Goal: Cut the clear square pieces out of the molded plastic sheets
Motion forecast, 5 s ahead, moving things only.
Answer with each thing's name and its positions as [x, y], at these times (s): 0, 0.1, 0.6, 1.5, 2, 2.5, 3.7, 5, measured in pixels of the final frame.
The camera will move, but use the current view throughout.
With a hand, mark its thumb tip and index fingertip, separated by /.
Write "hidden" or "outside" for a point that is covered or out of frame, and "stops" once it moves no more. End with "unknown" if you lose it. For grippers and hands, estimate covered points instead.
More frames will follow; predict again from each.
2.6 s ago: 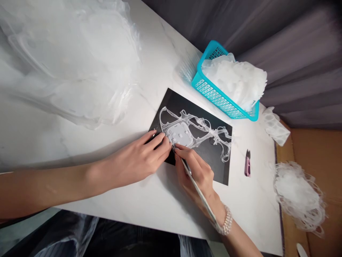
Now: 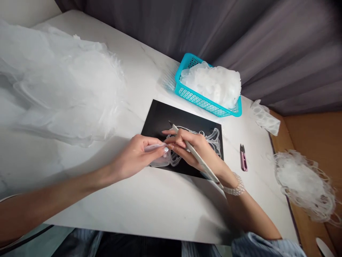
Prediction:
white-handled craft knife: [197, 156] [198, 159] [213, 158] [201, 152] [197, 160] [181, 152] [236, 151] [245, 151]
clear square plastic piece: [160, 155] [160, 155] [158, 147] [157, 151] [153, 156] [159, 173] [178, 139] [182, 139]
stringy clear plastic sheet offcut: [200, 143] [199, 142] [189, 140] [200, 142] [196, 142] [197, 142] hidden hidden
left hand: [169, 147]/[171, 156] [168, 147]/[169, 156] [164, 132]/[166, 136] [168, 142]/[166, 142] [169, 155]/[169, 157] [173, 173]/[171, 175] [157, 133]/[158, 132] [163, 138]/[166, 144]
right hand: [171, 145]/[184, 151] [173, 145]/[184, 156] [191, 144]/[205, 153] [176, 149]/[190, 146] [176, 153]/[191, 155] [177, 151]/[183, 157] [193, 136]/[218, 146] [198, 134]/[221, 144]

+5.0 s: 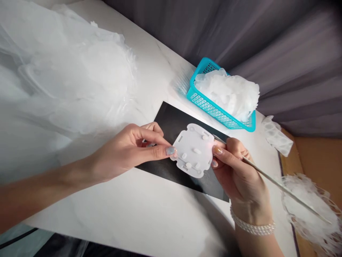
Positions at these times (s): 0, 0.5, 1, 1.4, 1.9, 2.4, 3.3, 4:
white-handled craft knife: [273, 181] [263, 200] [234, 199] [235, 202] [277, 187] [261, 86] [250, 219] outside
clear square plastic piece: [193, 151] [190, 151] [173, 162] [171, 163] [222, 129] hidden hidden hidden
stringy clear plastic sheet offcut: hidden [203, 150] [203, 150] [203, 150] [203, 150] [203, 150] [199, 170] outside
left hand: [174, 149]/[178, 157] [165, 125]/[183, 150] [160, 149]/[190, 142] [162, 149]/[189, 141] [163, 149]/[166, 144] [165, 142]/[169, 141] [185, 147]/[202, 157] [228, 163]/[249, 185]
right hand: [214, 149]/[238, 164] [210, 168]/[241, 196] [203, 180]/[219, 215] [201, 185]/[218, 218] [250, 139]/[272, 168] [262, 75]/[268, 85] [219, 197]/[245, 202] outside

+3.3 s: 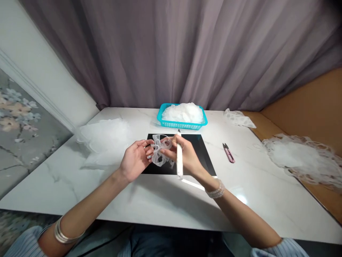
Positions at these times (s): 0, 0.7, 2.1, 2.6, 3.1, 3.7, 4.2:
white-handled craft knife: [180, 156] [328, 131] [334, 140] outside [218, 139] [167, 134] [182, 121]
stringy clear plastic sheet offcut: [162, 151] [300, 127] [318, 150] hidden hidden hidden hidden
molded clear plastic sheet: hidden hidden hidden hidden hidden [108, 118] [154, 135]
left hand: [148, 142]/[153, 142] [166, 141]/[173, 143] unknown
right hand: [162, 151]/[175, 150] [300, 130]/[308, 133] [331, 138]/[333, 143] [318, 123]/[326, 139] [199, 138]/[203, 149] [151, 130]/[148, 134] [160, 122]/[159, 117]

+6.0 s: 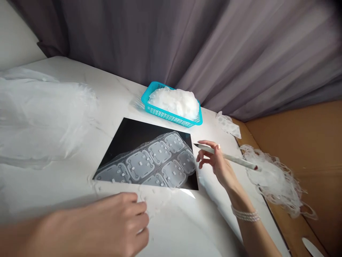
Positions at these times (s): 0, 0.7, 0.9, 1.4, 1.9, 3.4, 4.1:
white-handled craft knife: [227, 157] [194, 150] [194, 151] [193, 169] [178, 172] [217, 136] [223, 136]
clear square plastic piece: [174, 142] [173, 140] [173, 140] [173, 140] [173, 140] [182, 140] [182, 141]
left hand: outside/[129, 242] [165, 161]/[169, 149] [164, 161]/[169, 149] [164, 162]/[169, 149] [163, 162]/[167, 149] [172, 138]/[178, 136] [172, 140]/[176, 135]
right hand: [217, 144]/[199, 144] [176, 145]/[171, 146] [174, 145]/[170, 145] [176, 154]/[170, 150] [170, 153]/[164, 145] [207, 132]/[202, 128] [211, 132]/[205, 129]

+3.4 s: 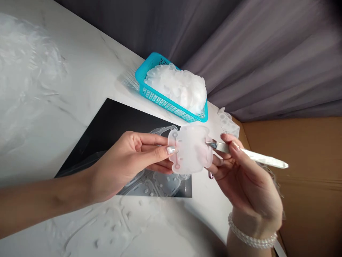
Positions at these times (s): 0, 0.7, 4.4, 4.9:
white-handled craft knife: [248, 155] [263, 161] hidden hidden
right hand: [228, 143]/[224, 138] [238, 146]/[232, 142] unknown

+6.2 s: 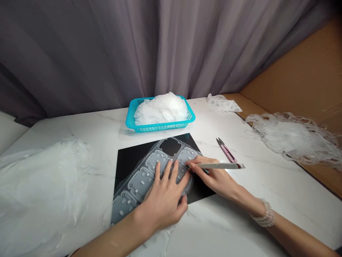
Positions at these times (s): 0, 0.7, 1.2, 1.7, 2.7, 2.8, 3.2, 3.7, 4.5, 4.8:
white-handled craft knife: [216, 166] [218, 181] [209, 193] [199, 190] [238, 155] [244, 151] [212, 164] [239, 151] [179, 150] [175, 172]
molded clear plastic sheet: [152, 200] [152, 200] [152, 200] [152, 200] [152, 200] [152, 200] [151, 196] [162, 195] [180, 203] [181, 211]
left hand: [186, 194]/[190, 170] [187, 196]/[189, 172] [189, 189]/[185, 171] [188, 188]/[184, 169] [173, 172]/[175, 158] [167, 161]/[169, 150] [163, 155]/[160, 142] [167, 174]/[170, 155] [137, 235]/[143, 239] [157, 195]/[155, 177]
right hand: [191, 164]/[185, 168] [191, 170]/[185, 175] [189, 174]/[180, 167] [185, 172]/[175, 165] [206, 151]/[198, 148] [215, 144]/[206, 144] [200, 159]/[209, 159] [214, 145]/[230, 145] [157, 145]/[152, 151] [152, 173]/[149, 170]

